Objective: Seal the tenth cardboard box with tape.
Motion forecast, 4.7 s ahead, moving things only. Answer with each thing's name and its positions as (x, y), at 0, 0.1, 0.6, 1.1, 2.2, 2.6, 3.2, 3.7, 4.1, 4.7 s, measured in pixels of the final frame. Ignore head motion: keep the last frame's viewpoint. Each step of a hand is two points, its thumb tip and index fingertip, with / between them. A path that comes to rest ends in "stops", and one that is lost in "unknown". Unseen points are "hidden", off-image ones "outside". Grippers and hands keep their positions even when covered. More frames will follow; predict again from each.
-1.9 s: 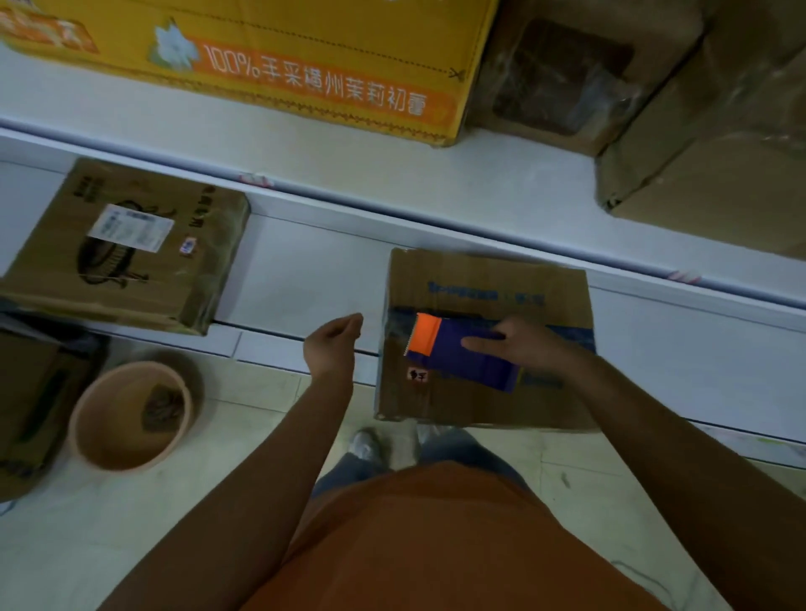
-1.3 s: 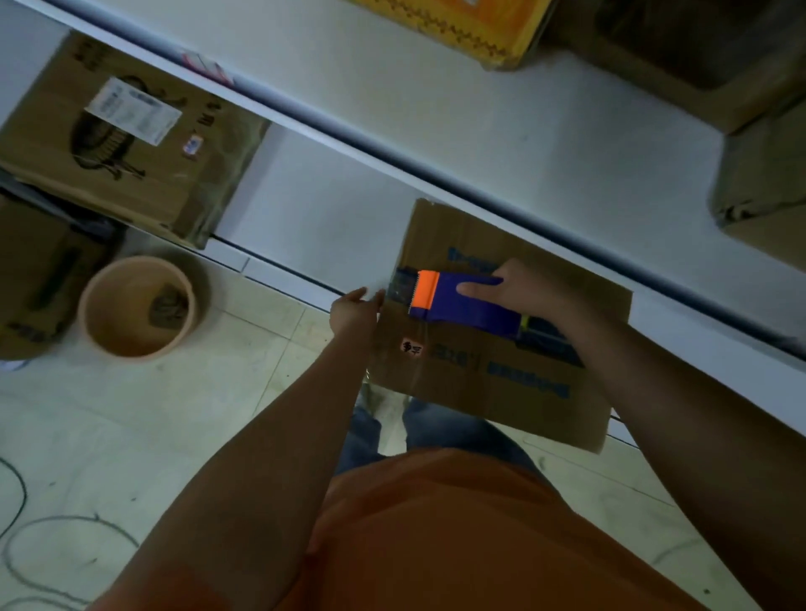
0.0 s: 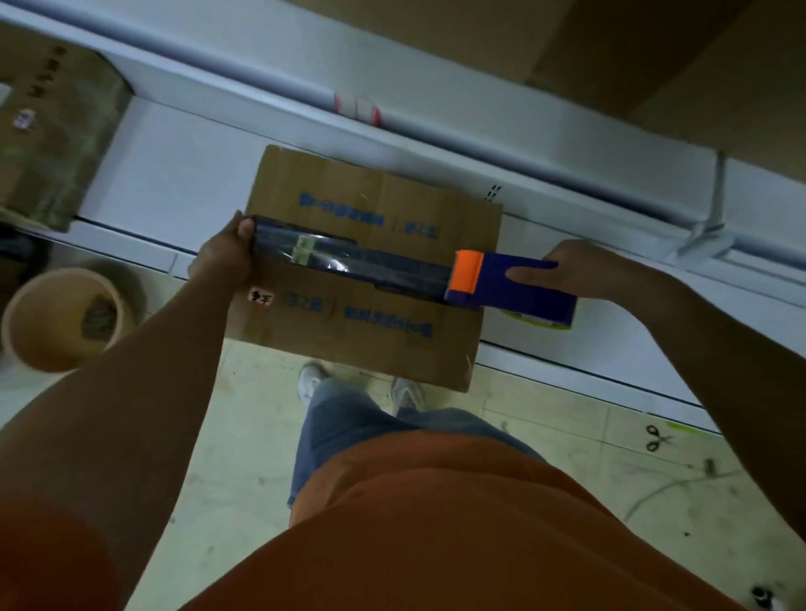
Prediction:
blue and orange tape dispenser: (510, 286) (511, 285) (498, 291) (497, 302) (538, 308) (562, 306) (513, 299) (370, 298) (248, 312) (241, 345)
left hand: (246, 216)/(244, 217) (244, 217)/(243, 221) (402, 276)/(366, 243) (414, 276)/(366, 249) (422, 279)/(369, 249) (495, 296)/(442, 254) (432, 274)/(418, 269) (300, 312)/(321, 278) (176, 289)/(198, 288) (60, 225)/(78, 228)
right hand: (508, 272)/(542, 296) (509, 270)/(546, 292) (474, 273)/(519, 283) (477, 296)/(492, 319) (517, 303)/(557, 308) (549, 297)/(580, 324) (501, 310)/(532, 287) (357, 340)/(390, 282) (238, 353)/(286, 314) (226, 352)/(269, 346)

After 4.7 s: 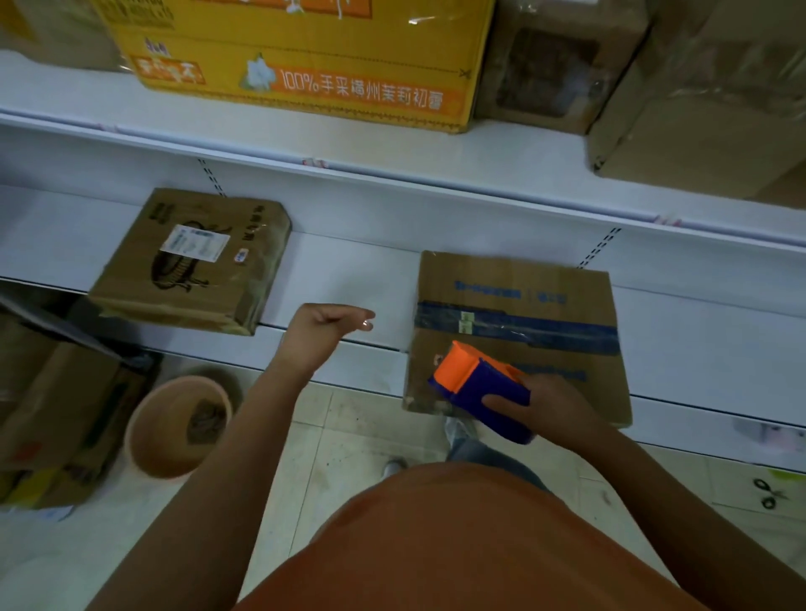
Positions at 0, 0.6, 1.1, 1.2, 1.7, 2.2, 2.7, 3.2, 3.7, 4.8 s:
cardboard box with blue tape and print: (516, 333) (516, 333) (516, 333) (516, 333) (516, 333) (506, 390) (514, 400) (510, 399) (530, 392) (508, 366)
blue and orange tape dispenser: (484, 391) (596, 427) (681, 421) (686, 406) (671, 389) (666, 439) (666, 469) (655, 466) (649, 463) (656, 451)
left hand: (360, 315)/(371, 315) (528, 306)/(533, 302) (623, 297)/(621, 298) (628, 292)/(621, 292) (632, 290)/(618, 283) (645, 330)/(626, 333) (669, 355)/(650, 355) (653, 356)/(639, 360) (692, 365)/(693, 365) (645, 379)/(660, 385)
right hand: (485, 394)/(496, 391) (591, 426)/(619, 458) (691, 411)/(669, 442) (696, 395)/(672, 423) (683, 373)/(659, 401) (675, 434)/(655, 465) (677, 464)/(653, 491) (664, 460)/(646, 484) (661, 455)/(637, 482) (668, 440)/(649, 464)

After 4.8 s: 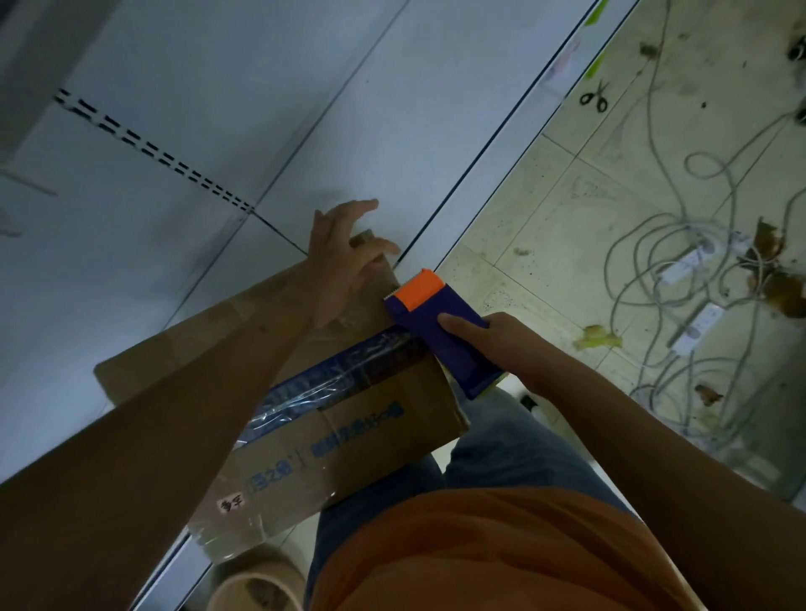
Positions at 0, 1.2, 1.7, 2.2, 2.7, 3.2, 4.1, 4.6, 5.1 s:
cardboard box with blue tape and print: (292, 397) (255, 346) (248, 335) (249, 333) (256, 323) (258, 325) (251, 335) (260, 327) (257, 321)
blue and orange tape dispenser: (446, 331) (459, 378) (452, 392) (438, 387) (434, 397) (472, 479) (480, 485) (472, 468) (457, 420)
left hand: (377, 263)/(392, 250) (361, 275)/(378, 242) (355, 277)/(378, 236) (379, 275)/(384, 294) (385, 275)/(382, 289) (380, 269)/(380, 289) (427, 375)/(433, 352) (410, 360)/(422, 334) (401, 340)/(412, 339)
right hand: (440, 314)/(457, 344) (447, 350)/(451, 373) (450, 356)/(447, 382) (425, 353)/(436, 378) (430, 367)/(431, 394) (459, 445)/(470, 473) (469, 454)/(490, 490) (461, 441)/(484, 456) (451, 397)/(471, 438)

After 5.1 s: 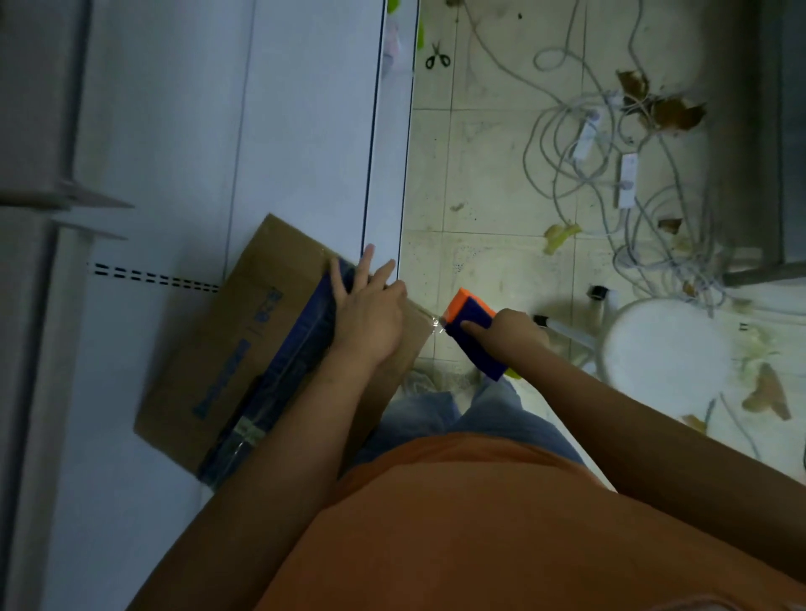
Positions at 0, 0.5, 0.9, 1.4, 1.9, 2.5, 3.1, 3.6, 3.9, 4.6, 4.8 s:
cardboard box with blue tape and print: (280, 362) (274, 360) (249, 348) (259, 387) stops
blue and orange tape dispenser: (479, 334) (496, 346) (487, 319) (489, 334) (447, 477) outside (344, 516) (386, 486) (327, 475) (322, 459) (319, 462)
left hand: (398, 296)/(407, 293) (439, 317)/(444, 319) (375, 244)/(370, 206) (433, 299)/(450, 293) (376, 465)/(383, 454) outside outside (217, 536)/(223, 541) (181, 494)/(187, 497) (214, 426)/(194, 428) (182, 457)/(199, 456)
right hand: (463, 320)/(497, 339) (486, 331)/(518, 360) (484, 313)/(508, 341) (505, 356)/(501, 340) (469, 496)/(459, 473) outside (359, 539)/(360, 508) (395, 511)/(408, 469) (320, 500)/(361, 454) (302, 472)/(335, 444) (303, 478)/(336, 446)

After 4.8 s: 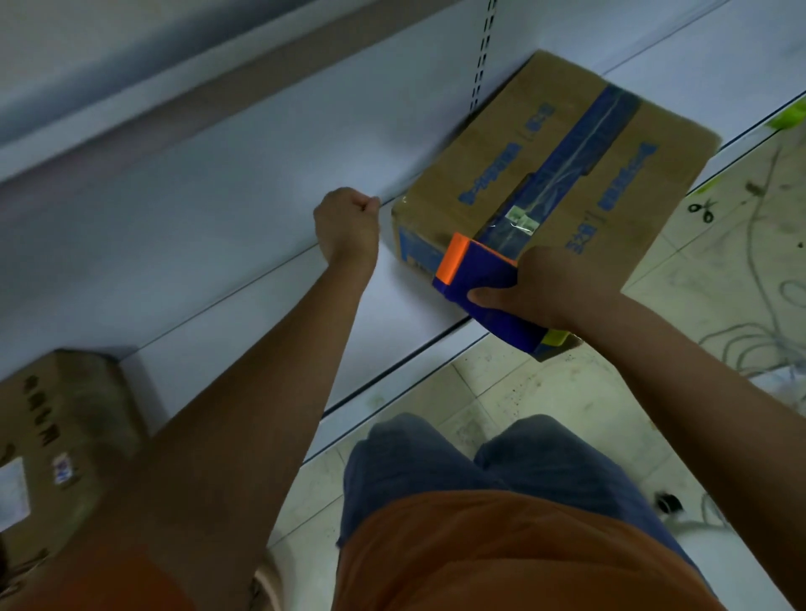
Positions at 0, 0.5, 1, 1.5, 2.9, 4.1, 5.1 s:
blue and orange tape dispenser: (495, 291) (482, 295) (504, 296) (617, 370) (634, 372) (718, 350) (598, 605)
left hand: (368, 196)/(372, 212) (398, 213)/(396, 215) (405, 211)/(417, 217) (406, 204)/(415, 206) (556, 257)/(530, 217) (729, 238)/(671, 216) (275, 387)/(313, 403)
right hand: (467, 289)/(525, 294) (462, 294)/(515, 299) (484, 294)/(538, 306) (594, 372)/(657, 389) (621, 367)/(668, 378) (716, 399)/(745, 398) outside/(613, 588)

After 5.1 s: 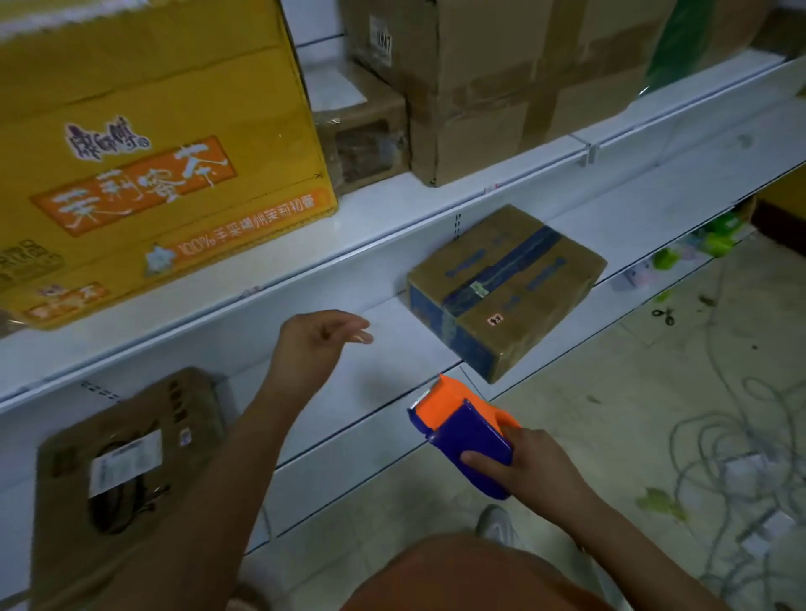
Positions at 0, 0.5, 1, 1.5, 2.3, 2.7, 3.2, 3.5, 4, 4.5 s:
cardboard box with blue tape and print: (504, 280) (504, 280) (504, 280) (504, 280) (507, 273) (500, 276) (525, 314) (548, 320) (569, 331) (455, 351)
blue and orange tape dispenser: (466, 432) (462, 427) (483, 377) (551, 345) (571, 321) (551, 310) (599, 350) (645, 354) (753, 330) (616, 328)
left hand: (356, 323)/(367, 327) (433, 387)/(442, 385) (469, 425)/(475, 378) (476, 352)/(465, 325) (513, 347)/(495, 326) (439, 269)/(416, 247) (472, 323)/(445, 321) (510, 306)/(481, 302) (553, 298)/(525, 277) (429, 331)/(403, 315)
right hand: (460, 452)/(483, 445) (457, 407)/(470, 445) (487, 355)/(470, 377) (556, 335)/(545, 354) (575, 318)/(558, 329) (553, 309)/(541, 321) (607, 348)/(595, 359) (656, 350)/(640, 361) (777, 322)/(733, 326) (643, 319)/(599, 319)

